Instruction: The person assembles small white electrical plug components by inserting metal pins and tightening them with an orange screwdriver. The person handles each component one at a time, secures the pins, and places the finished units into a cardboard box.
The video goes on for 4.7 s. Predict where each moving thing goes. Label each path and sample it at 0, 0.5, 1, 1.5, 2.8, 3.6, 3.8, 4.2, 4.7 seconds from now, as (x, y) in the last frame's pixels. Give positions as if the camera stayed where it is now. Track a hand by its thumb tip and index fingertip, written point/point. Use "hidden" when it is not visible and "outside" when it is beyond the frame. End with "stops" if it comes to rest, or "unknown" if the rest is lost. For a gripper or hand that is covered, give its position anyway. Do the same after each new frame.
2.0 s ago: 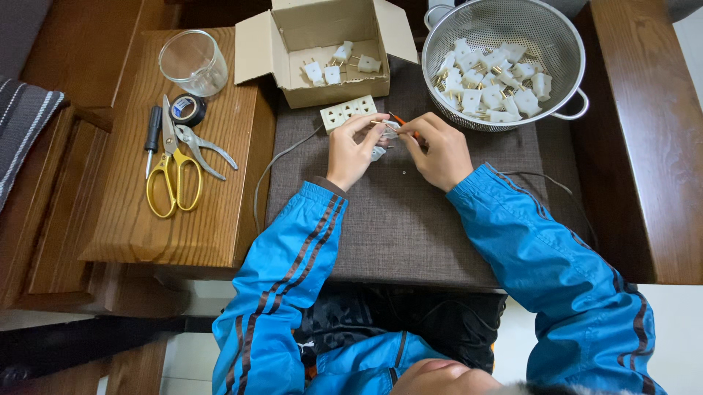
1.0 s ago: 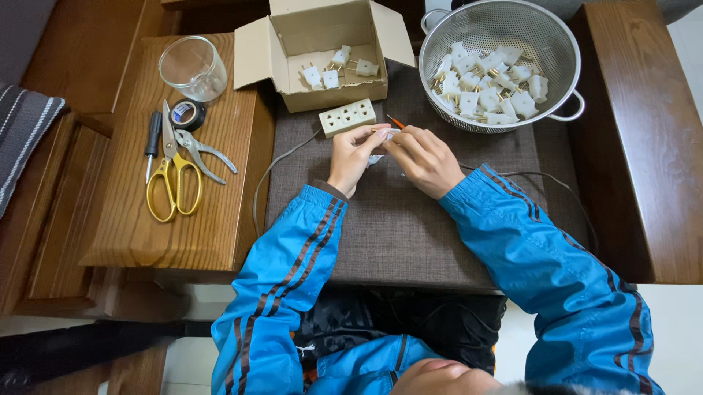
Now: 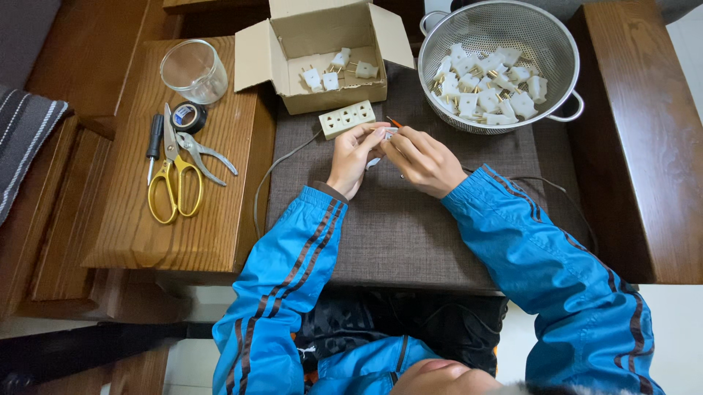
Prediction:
right hand: (392, 143)/(388, 147) (394, 144)/(389, 139) (398, 138)/(391, 135) (399, 135)/(395, 131) (395, 140)/(392, 132) (400, 142)/(398, 137) (399, 142)/(396, 137) (399, 141)/(396, 136) (402, 144)/(399, 140)

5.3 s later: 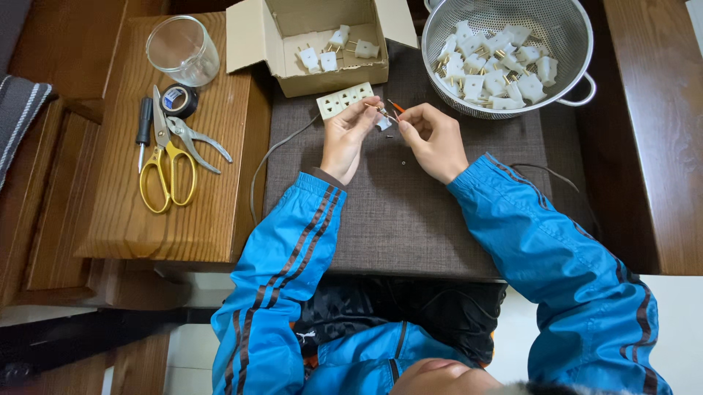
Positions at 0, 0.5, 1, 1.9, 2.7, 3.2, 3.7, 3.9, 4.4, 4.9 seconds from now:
orange screwdriver: (401, 111) (401, 111) (410, 117) (431, 118) (428, 122) (434, 115) (429, 118) (429, 118) (428, 119) (417, 123)
gray electrical cord: (529, 165) (531, 171) (406, 141) (422, 154) (421, 155) (420, 151) (420, 153) (421, 153) (421, 155) (404, 144)
brass plug pin: (373, 106) (388, 114) (381, 112) (383, 114) (384, 117) (382, 112) (380, 112) (380, 112) (379, 114) (372, 109)
left hand: (374, 109)/(377, 96) (389, 117)/(394, 107) (385, 114)/(388, 99) (381, 112)/(381, 92) (383, 114)/(382, 97) (382, 111)/(380, 96) stops
right hand: (403, 124)/(400, 119) (393, 127)/(396, 123) (417, 132)/(422, 120) (435, 118)/(432, 114) (435, 112)/(429, 116) (432, 117)/(436, 102) (440, 110)/(436, 106) (436, 115)/(436, 105) (433, 118)/(432, 111) (428, 135)/(430, 121)

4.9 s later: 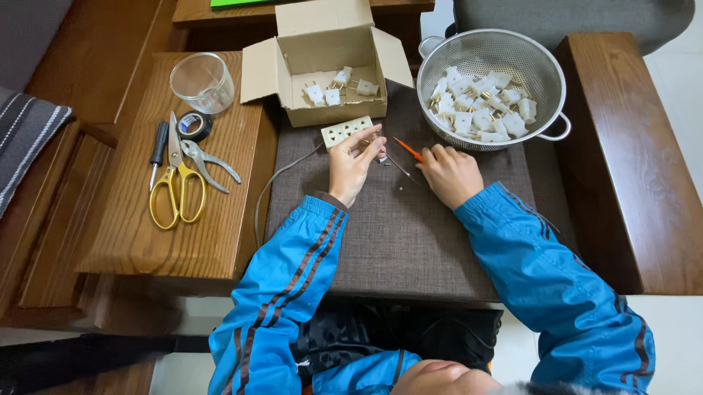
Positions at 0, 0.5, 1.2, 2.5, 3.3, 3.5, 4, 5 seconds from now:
orange screwdriver: (414, 153) (443, 173) hidden hidden hidden hidden hidden hidden
gray electrical cord: (403, 170) (527, 216) (519, 197) (513, 192) stops
left hand: (382, 140)/(378, 124) (379, 136)/(371, 122) (376, 136)/(369, 121) (380, 137)/(379, 135) (380, 135)/(381, 136) stops
right hand: (424, 163)/(426, 151) (375, 156)/(380, 145) (388, 146)/(386, 144) (388, 149)/(387, 145) (389, 148)/(388, 143) (388, 148)/(389, 144) (390, 147)/(390, 145) (394, 145)/(391, 143)

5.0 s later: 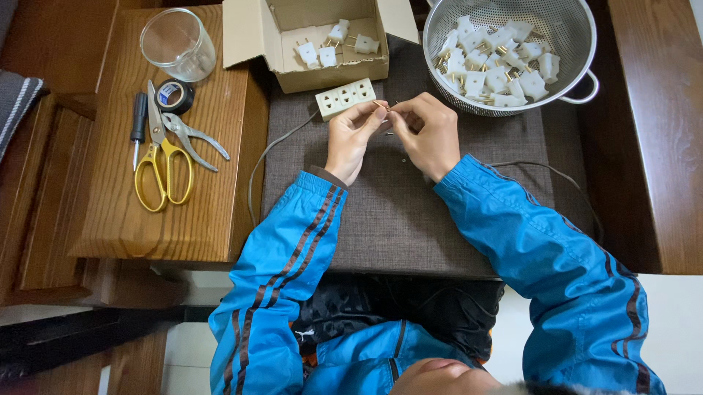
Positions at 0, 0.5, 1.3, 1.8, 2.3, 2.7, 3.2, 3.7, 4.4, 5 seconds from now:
orange screwdriver: hidden (424, 125) (428, 97) (437, 108) (434, 112) (438, 106) (439, 103) (440, 105) (446, 102) (419, 113)
gray electrical cord: (529, 162) (402, 130) (424, 148) (426, 154) (426, 155) (425, 157) (424, 156) (425, 157) (426, 154) (530, 173)
right hand: (395, 112)/(392, 111) (405, 107)/(403, 104) (431, 99)/(429, 93) (445, 101)/(450, 101) (440, 107)/(445, 106) (445, 101)/(458, 94) (455, 93)/(462, 92) (454, 97)/(470, 86) (460, 89)/(465, 89) (392, 110)/(391, 105)

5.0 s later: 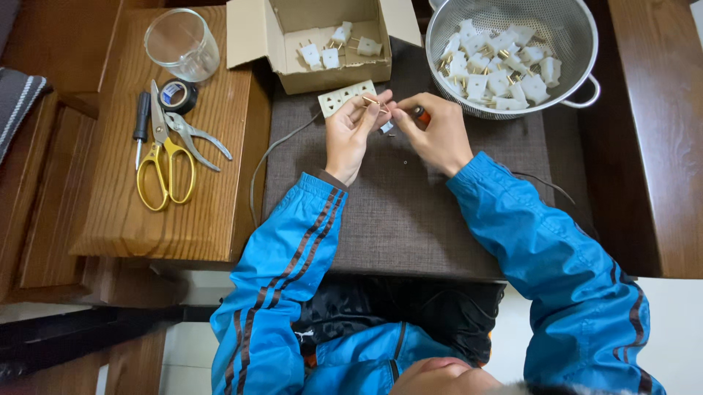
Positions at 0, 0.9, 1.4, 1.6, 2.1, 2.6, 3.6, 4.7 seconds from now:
gray electrical cord: (533, 177) (424, 151) (424, 159) (426, 162) (427, 164) (428, 164) (427, 164) (536, 180)
brass plug pin: (372, 101) (375, 106) (371, 113) (379, 116) (382, 117) (382, 114) (378, 111) (370, 103)
right hand: (395, 113)/(395, 107) (401, 113)/(400, 106) (401, 115)/(400, 112) (401, 119)/(404, 117) (408, 119)/(407, 121) (403, 122)/(400, 118) (407, 117)/(409, 115) (394, 124)/(399, 119)

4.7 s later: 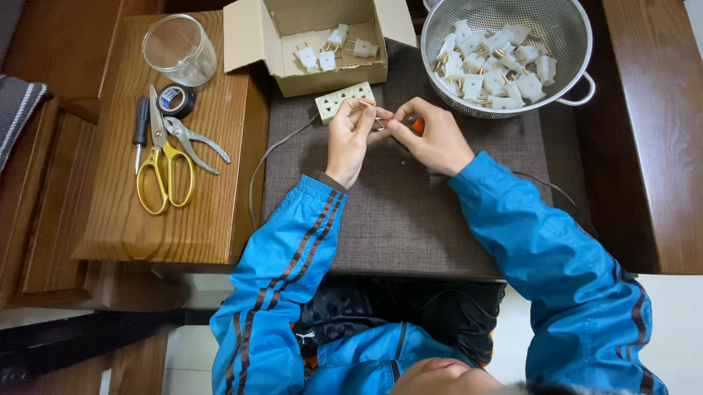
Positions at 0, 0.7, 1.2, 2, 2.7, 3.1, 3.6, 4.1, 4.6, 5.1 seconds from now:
orange screwdriver: (416, 125) (415, 124) (415, 127) (418, 123) (421, 121) (445, 108) (435, 95) stops
gray electrical cord: (533, 178) (527, 172) (527, 168) (528, 167) (527, 167) (424, 145) (425, 147) stops
brass plug pin: (367, 104) (367, 101) (374, 104) (378, 106) (376, 107) (375, 106) (376, 107) (377, 107) (378, 107) (383, 113)
left hand: (371, 105)/(373, 103) (374, 103)/(376, 101) (377, 107)/(385, 105) (382, 108)/(388, 106) (382, 111)/(385, 106) (382, 113)/(385, 109) stops
right hand: (391, 125)/(396, 120) (389, 123)/(391, 121) (391, 125)/(392, 124) (395, 120)/(393, 119) (398, 121)/(404, 116) (478, 94)/(451, 80) (452, 80)/(456, 85) (453, 78)/(455, 86) (450, 80)/(455, 90) (446, 77)/(456, 90)

